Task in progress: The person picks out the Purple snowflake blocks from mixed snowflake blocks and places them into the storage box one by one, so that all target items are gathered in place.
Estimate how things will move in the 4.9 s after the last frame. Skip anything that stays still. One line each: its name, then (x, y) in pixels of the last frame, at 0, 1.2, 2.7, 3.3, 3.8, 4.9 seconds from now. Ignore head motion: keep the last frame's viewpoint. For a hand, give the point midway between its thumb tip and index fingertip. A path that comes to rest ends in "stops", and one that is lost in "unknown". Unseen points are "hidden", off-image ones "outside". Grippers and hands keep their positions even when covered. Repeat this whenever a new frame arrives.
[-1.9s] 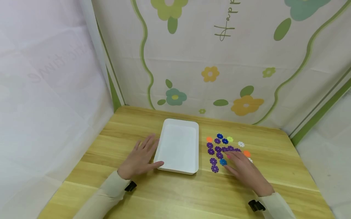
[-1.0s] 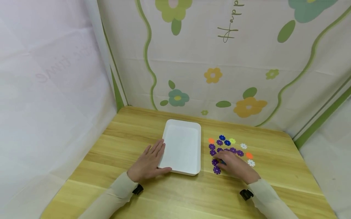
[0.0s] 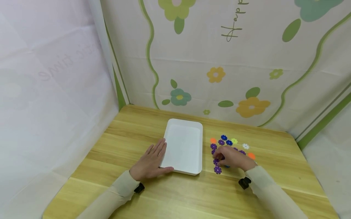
purple snowflake block: (216, 162) (214, 151) (172, 156) (171, 160) stops
right hand: (216, 164) (214, 151) (172, 155) (170, 158) (180, 154) (219, 169)

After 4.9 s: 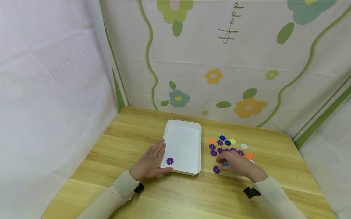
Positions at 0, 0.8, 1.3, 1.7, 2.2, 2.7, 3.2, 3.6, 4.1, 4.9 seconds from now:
purple snowflake block: (217, 170) (216, 169) (216, 168) (215, 167) (213, 157) (201, 148) (183, 149) (174, 150) (172, 152) (172, 153)
right hand: (218, 168) (215, 172) (216, 172) (215, 169) (215, 157) (203, 149) (184, 150) (174, 150) (172, 150) (178, 148)

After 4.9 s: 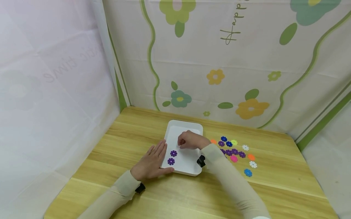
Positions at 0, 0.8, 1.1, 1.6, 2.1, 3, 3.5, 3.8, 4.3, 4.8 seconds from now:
purple snowflake block: (213, 148) (213, 148) (213, 147) (214, 148) (211, 146) (213, 139) (200, 134) (189, 136) (176, 142) (176, 145)
right hand: (179, 148) (212, 144) (215, 148) (214, 149) (211, 149) (215, 139) (201, 135) (190, 137) (177, 142) (176, 145)

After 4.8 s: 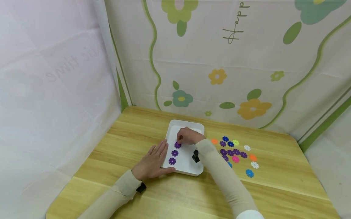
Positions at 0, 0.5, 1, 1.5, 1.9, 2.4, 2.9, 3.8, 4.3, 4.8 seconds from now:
purple snowflake block: (216, 154) (216, 154) (216, 154) (216, 154) (216, 153) (216, 153) (217, 152) (202, 135) (184, 133) (179, 137)
right hand: (178, 145) (180, 143) (199, 140) (217, 151) (215, 155) (215, 155) (217, 153) (203, 135) (185, 133) (180, 136)

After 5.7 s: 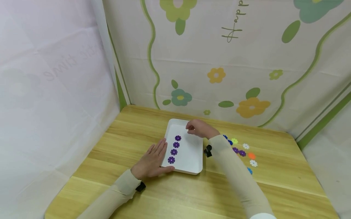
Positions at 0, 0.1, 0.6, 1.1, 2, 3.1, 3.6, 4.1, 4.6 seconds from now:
purple snowflake block: (222, 150) (222, 150) (222, 150) (222, 150) (222, 150) (204, 130) (189, 128) (181, 131) (180, 131)
right hand: (187, 132) (191, 132) (215, 143) (222, 151) (222, 150) (205, 130) (189, 127) (182, 130) (182, 130)

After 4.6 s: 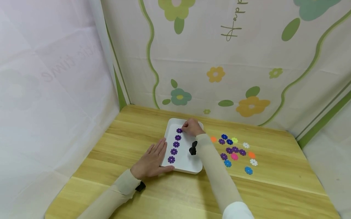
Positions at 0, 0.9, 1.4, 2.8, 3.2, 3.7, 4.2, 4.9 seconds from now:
purple snowflake block: (224, 156) (224, 156) (224, 156) (222, 149) (209, 145) (194, 154) (191, 161) (190, 164)
right hand: (182, 129) (216, 141) (225, 156) (223, 149) (211, 146) (194, 154) (190, 161) (190, 160)

